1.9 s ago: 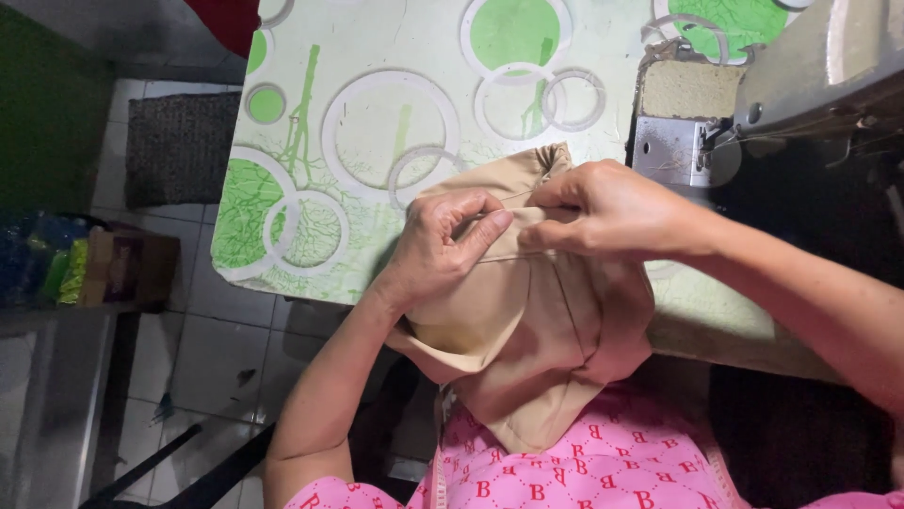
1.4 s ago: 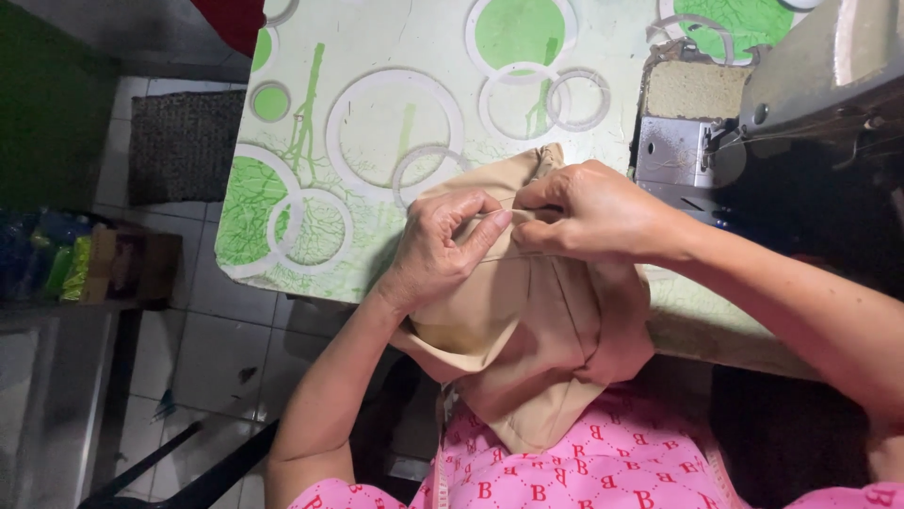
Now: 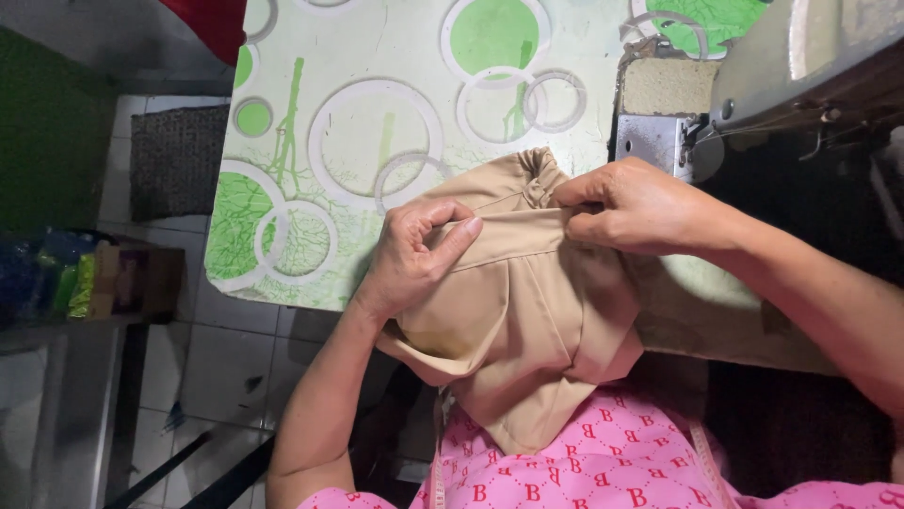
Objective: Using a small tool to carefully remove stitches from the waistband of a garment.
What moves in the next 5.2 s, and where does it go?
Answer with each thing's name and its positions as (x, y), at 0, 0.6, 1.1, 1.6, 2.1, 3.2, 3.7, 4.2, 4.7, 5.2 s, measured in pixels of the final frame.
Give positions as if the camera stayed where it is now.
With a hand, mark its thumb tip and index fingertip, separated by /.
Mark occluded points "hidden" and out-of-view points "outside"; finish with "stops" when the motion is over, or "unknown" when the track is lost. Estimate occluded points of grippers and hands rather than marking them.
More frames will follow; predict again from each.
beige garment with elastic waistband: (511, 308) (528, 309) (541, 322) (555, 329) (564, 339) (560, 345) (561, 346) (565, 351) (545, 334) (550, 323)
blue-handled thread snips: hidden (709, 216) (695, 222) (684, 227) hidden (649, 294) (661, 298) (661, 265) (649, 234) (659, 230)
left hand: (476, 219)/(459, 248) (520, 229)/(516, 208) (601, 230)/(593, 239) (603, 236)/(581, 265) (623, 256)/(625, 277) (625, 273)/(602, 296) (619, 284)/(627, 290) (611, 303)/(615, 290) (563, 290)/(553, 284) (559, 275)/(550, 278)
right hand: (583, 227)/(608, 218) (654, 212)/(639, 188) (623, 244)/(631, 247) (702, 239)/(695, 221) (652, 315)/(663, 285) (632, 312)/(643, 298) (629, 306)/(637, 317) (626, 307)/(578, 228) (615, 270)/(615, 269) (632, 267)/(644, 265)

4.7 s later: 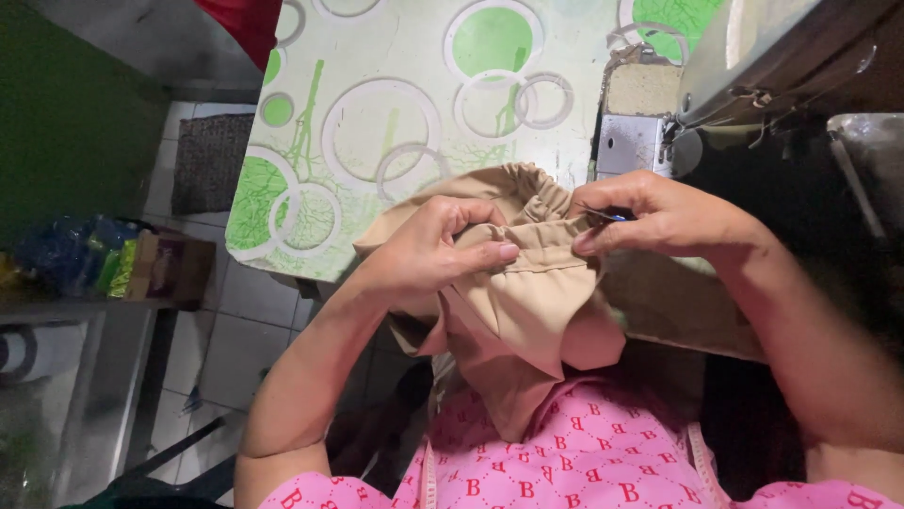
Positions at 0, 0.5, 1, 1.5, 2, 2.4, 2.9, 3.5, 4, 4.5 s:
beige garment with elastic waistband: (508, 300) (515, 291) (517, 290) (518, 286) (515, 278) stops
blue-handled thread snips: (610, 215) (622, 212) (620, 215) (616, 211) (613, 204) (614, 202) (599, 197) (603, 199) (609, 205) (618, 190)
left hand: (520, 254)/(514, 251) (520, 243)/(513, 247) (524, 243)/(519, 244) (541, 246)/(546, 230) (531, 239)/(538, 235) (530, 242)/(538, 228) (536, 225)/(547, 221) (530, 233)/(540, 224) (545, 228)/(543, 222) (534, 233)/(527, 237)
right hand: (579, 247)/(580, 247) (596, 246)/(609, 246) (587, 246)/(598, 249) (571, 240)/(571, 240) (577, 235)/(575, 232) (577, 232)/(573, 229) (560, 220)/(554, 214) (565, 223)/(559, 215) (569, 232)/(560, 213) (577, 217)/(576, 207)

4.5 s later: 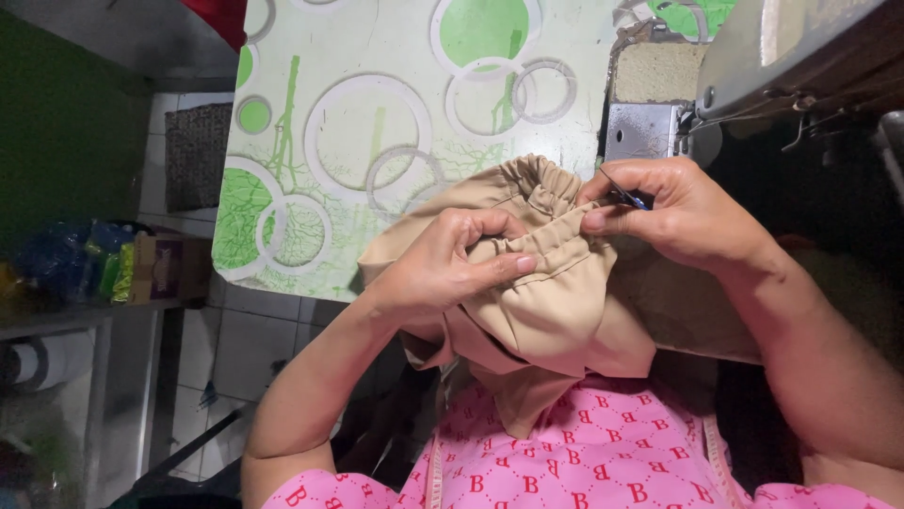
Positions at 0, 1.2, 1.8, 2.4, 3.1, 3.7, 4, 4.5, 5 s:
blue-handled thread snips: (629, 197) (605, 206) (583, 256) (582, 254) (575, 250) stops
left hand: (538, 258)/(530, 260) (554, 256)/(552, 244) stops
right hand: (585, 226)/(582, 215) (552, 230)/(554, 199) (571, 268)/(579, 259) (573, 264)/(583, 263) (574, 262)/(579, 256) (572, 260)/(581, 262) (573, 262)/(580, 262) (565, 256)/(564, 245) (566, 255)/(569, 254)

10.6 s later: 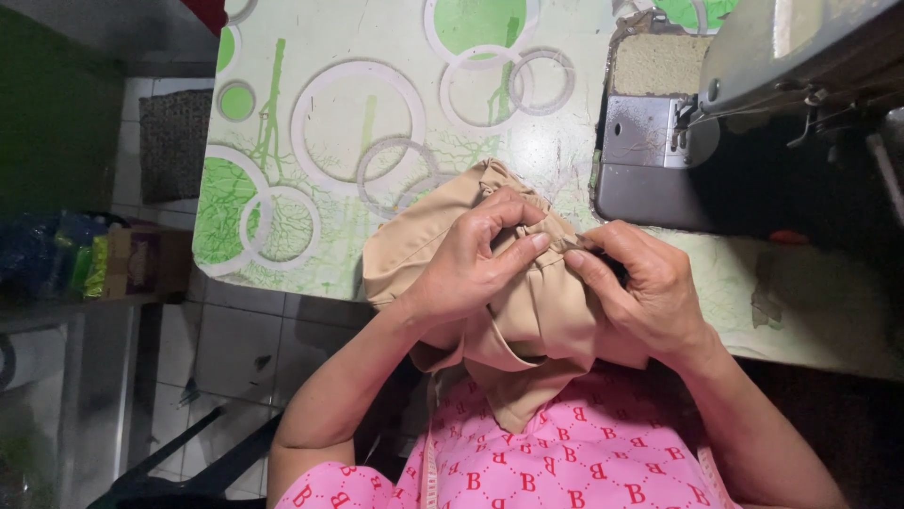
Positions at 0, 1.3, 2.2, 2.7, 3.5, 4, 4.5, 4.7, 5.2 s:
beige garment with elastic waistband: (508, 300) (511, 301) (511, 322) (516, 329) (517, 339) (509, 342) (487, 344) (490, 362) (496, 343)
blue-handled thread snips: (599, 254) (630, 264) (625, 276) (649, 288) (582, 304) (637, 291) (652, 238) (644, 259) (599, 251)
left hand: (546, 241)/(554, 233) (550, 243)/(556, 239) (553, 254)/(551, 251) (548, 264)/(547, 264) (548, 260)/(539, 271) (543, 280)/(545, 299) (471, 276)/(467, 299) (519, 335)/(518, 319) (464, 343)/(454, 334)
right hand: (573, 252)/(577, 252) (577, 248)/(592, 231) (592, 244)/(600, 256) (574, 284)/(585, 246) (567, 272)/(580, 283) (578, 285)/(577, 297) (660, 236)/(646, 233) (566, 284)/(540, 226) (580, 284)/(572, 278)

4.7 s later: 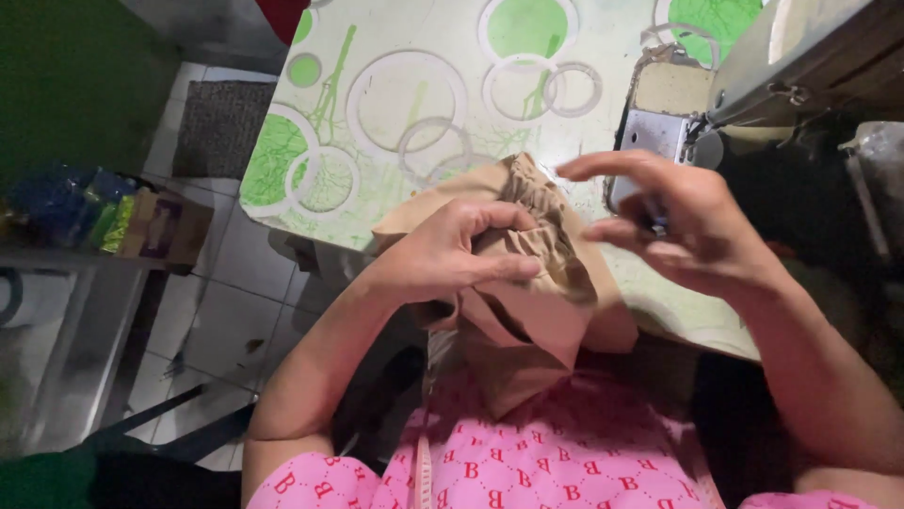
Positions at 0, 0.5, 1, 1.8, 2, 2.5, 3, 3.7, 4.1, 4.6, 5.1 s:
beige garment with elastic waistband: (511, 288) (512, 293) (511, 300) (520, 277) (525, 276) (532, 269) (529, 268) (523, 263) (521, 262) (523, 262) (527, 279)
blue-handled thread snips: (655, 215) (614, 226) (612, 231) (631, 249) (611, 272) (665, 284) (630, 303) (614, 288) (624, 286) (626, 295) (617, 313)
left hand: (541, 265)/(540, 255) (487, 281)/(479, 273) (495, 274)/(490, 278) (492, 246)/(490, 261) (516, 294)/(509, 294) (541, 293)/(534, 302) (541, 295)/(534, 305) (550, 301)/(541, 310) (550, 308)/(547, 302) (552, 309)/(540, 287) (530, 296)/(522, 306)
right hand: (585, 235)/(570, 180) (592, 255)/(586, 248) (582, 264)/(574, 265) (590, 249)/(592, 247) (584, 261)/(575, 252) (603, 275)/(589, 253) (575, 298)/(571, 284) (559, 289)/(561, 273) (588, 258)/(587, 262) (576, 314)/(574, 263) (581, 309)/(608, 275)

